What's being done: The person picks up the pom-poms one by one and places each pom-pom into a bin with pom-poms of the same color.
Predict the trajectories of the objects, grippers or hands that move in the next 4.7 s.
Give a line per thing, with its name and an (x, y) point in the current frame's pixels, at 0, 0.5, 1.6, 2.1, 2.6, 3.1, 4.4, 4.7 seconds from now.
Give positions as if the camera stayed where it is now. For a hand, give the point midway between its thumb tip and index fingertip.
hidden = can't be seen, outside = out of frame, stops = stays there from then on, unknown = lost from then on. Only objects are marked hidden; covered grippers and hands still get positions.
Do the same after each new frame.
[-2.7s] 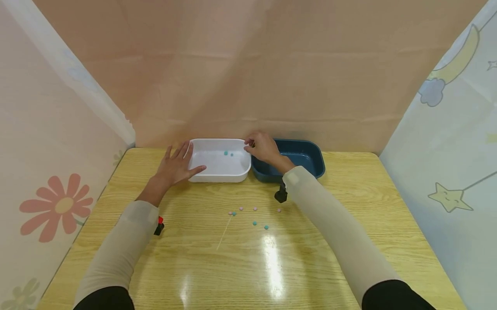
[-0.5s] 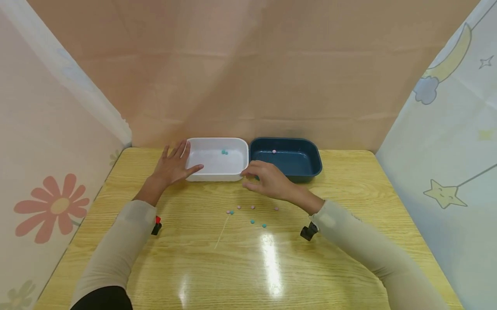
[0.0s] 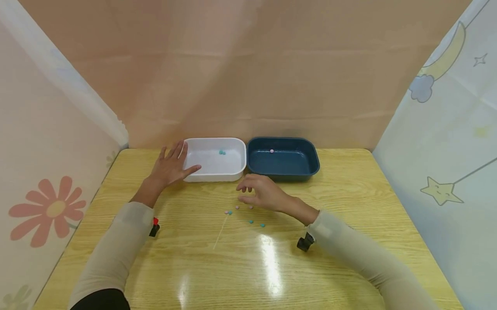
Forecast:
teal pom-pom: (230, 213) (230, 213) (230, 213) (229, 212) (231, 210) (232, 204) (236, 161) (237, 153)
right hand: (240, 198) (235, 209) (232, 215) (232, 216) (234, 212) (235, 205) (237, 162) (238, 154)

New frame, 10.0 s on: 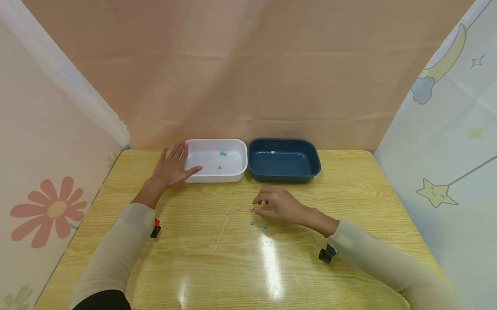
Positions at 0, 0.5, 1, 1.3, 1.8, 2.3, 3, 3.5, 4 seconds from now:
teal pom-pom: (252, 222) (252, 222) (252, 222) (252, 222) (252, 223) (252, 218) (253, 189) (250, 172) (247, 159)
right hand: (258, 211) (255, 221) (256, 225) (255, 226) (255, 226) (256, 221) (255, 192) (253, 174) (250, 161)

